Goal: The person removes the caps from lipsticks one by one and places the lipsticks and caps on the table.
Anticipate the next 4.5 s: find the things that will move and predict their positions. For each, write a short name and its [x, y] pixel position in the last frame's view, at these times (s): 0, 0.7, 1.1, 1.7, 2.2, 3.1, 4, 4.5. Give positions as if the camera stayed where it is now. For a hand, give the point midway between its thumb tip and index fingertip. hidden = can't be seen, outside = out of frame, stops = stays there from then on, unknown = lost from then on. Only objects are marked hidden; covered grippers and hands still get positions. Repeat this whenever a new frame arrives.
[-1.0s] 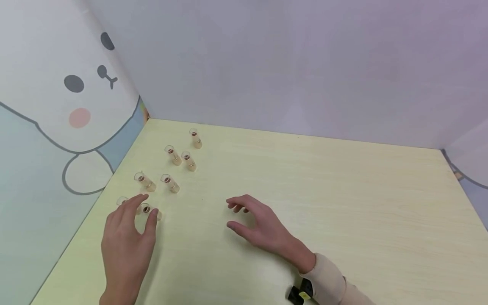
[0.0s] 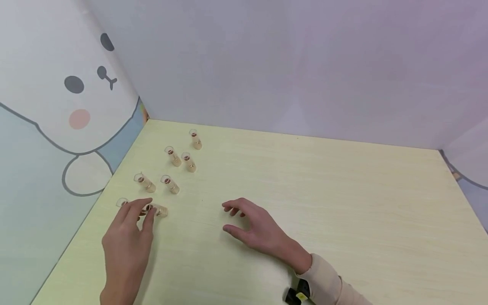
rose-gold lipstick tube: [159, 210] [203, 203] [220, 200] [241, 192] [262, 185] [273, 183] [279, 181] [281, 180]
clear lipstick cap: [149, 208] [190, 203] [206, 200] [227, 191] [245, 186] [259, 185] [252, 180] [248, 177]
left hand: [148, 209] [190, 205] [208, 202] [227, 193] [246, 190] [262, 191] [252, 185] [248, 181]
right hand: [223, 221] [222, 217] [221, 210] [234, 202] [258, 194] [272, 193] [279, 190] [282, 189]

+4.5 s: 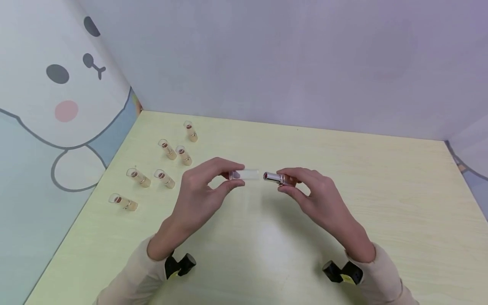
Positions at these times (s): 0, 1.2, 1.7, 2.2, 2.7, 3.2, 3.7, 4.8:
clear lipstick cap: [244, 175] [246, 187] stops
left hand: [244, 179] [251, 192] [252, 193] [253, 192] [246, 186] [224, 174] [193, 173] [169, 181]

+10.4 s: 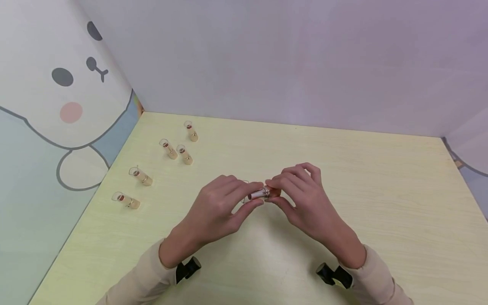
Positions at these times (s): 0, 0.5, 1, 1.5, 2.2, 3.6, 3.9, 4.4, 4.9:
rose-gold lipstick tube: [265, 192] [265, 192] [274, 184] [275, 180] [275, 178] [280, 178] [291, 174] [307, 165] [309, 166]
clear lipstick cap: [252, 196] [252, 195] [241, 187] [231, 175] [225, 179] [226, 185] stops
left hand: [263, 197] [264, 197] [250, 186] [236, 177] [227, 183] [224, 193] [225, 193] [224, 185] [207, 173]
right hand: [268, 196] [269, 194] [278, 185] [277, 182] [274, 182] [279, 181] [288, 178] [303, 169] [309, 170]

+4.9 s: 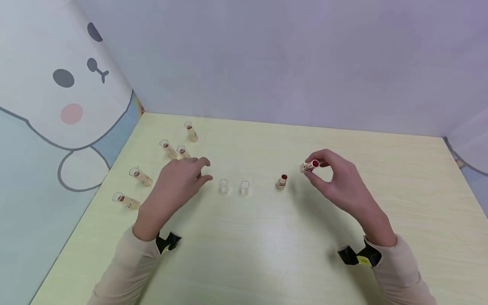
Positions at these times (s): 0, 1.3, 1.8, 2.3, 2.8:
rose-gold lipstick tube: [310, 166] [304, 181] stops
rose-gold lipstick tube: [185, 153] [188, 159] [189, 158] [194, 155] [204, 156]
clear lipstick cap: [181, 150] hidden hidden hidden [195, 154]
left hand: [207, 174] [182, 154] [182, 153] [188, 152] [199, 153]
right hand: [309, 170] [303, 187] [302, 190] [303, 182] [304, 171]

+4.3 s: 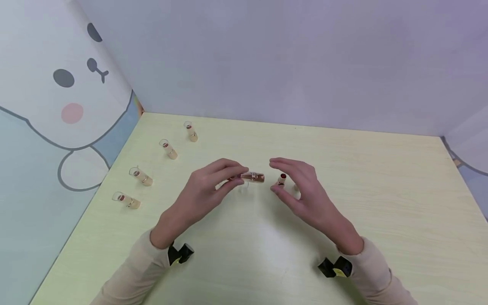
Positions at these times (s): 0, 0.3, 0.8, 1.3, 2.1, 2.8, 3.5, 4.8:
rose-gold lipstick tube: [252, 177] [260, 185] [264, 190] stops
clear lipstick cap: [239, 176] [247, 184] [250, 190] [250, 190] [251, 189] stops
left hand: [245, 180] [253, 190] [259, 195] stops
right hand: [273, 180] [267, 186] [259, 195] [260, 198] [262, 199] [265, 193] stops

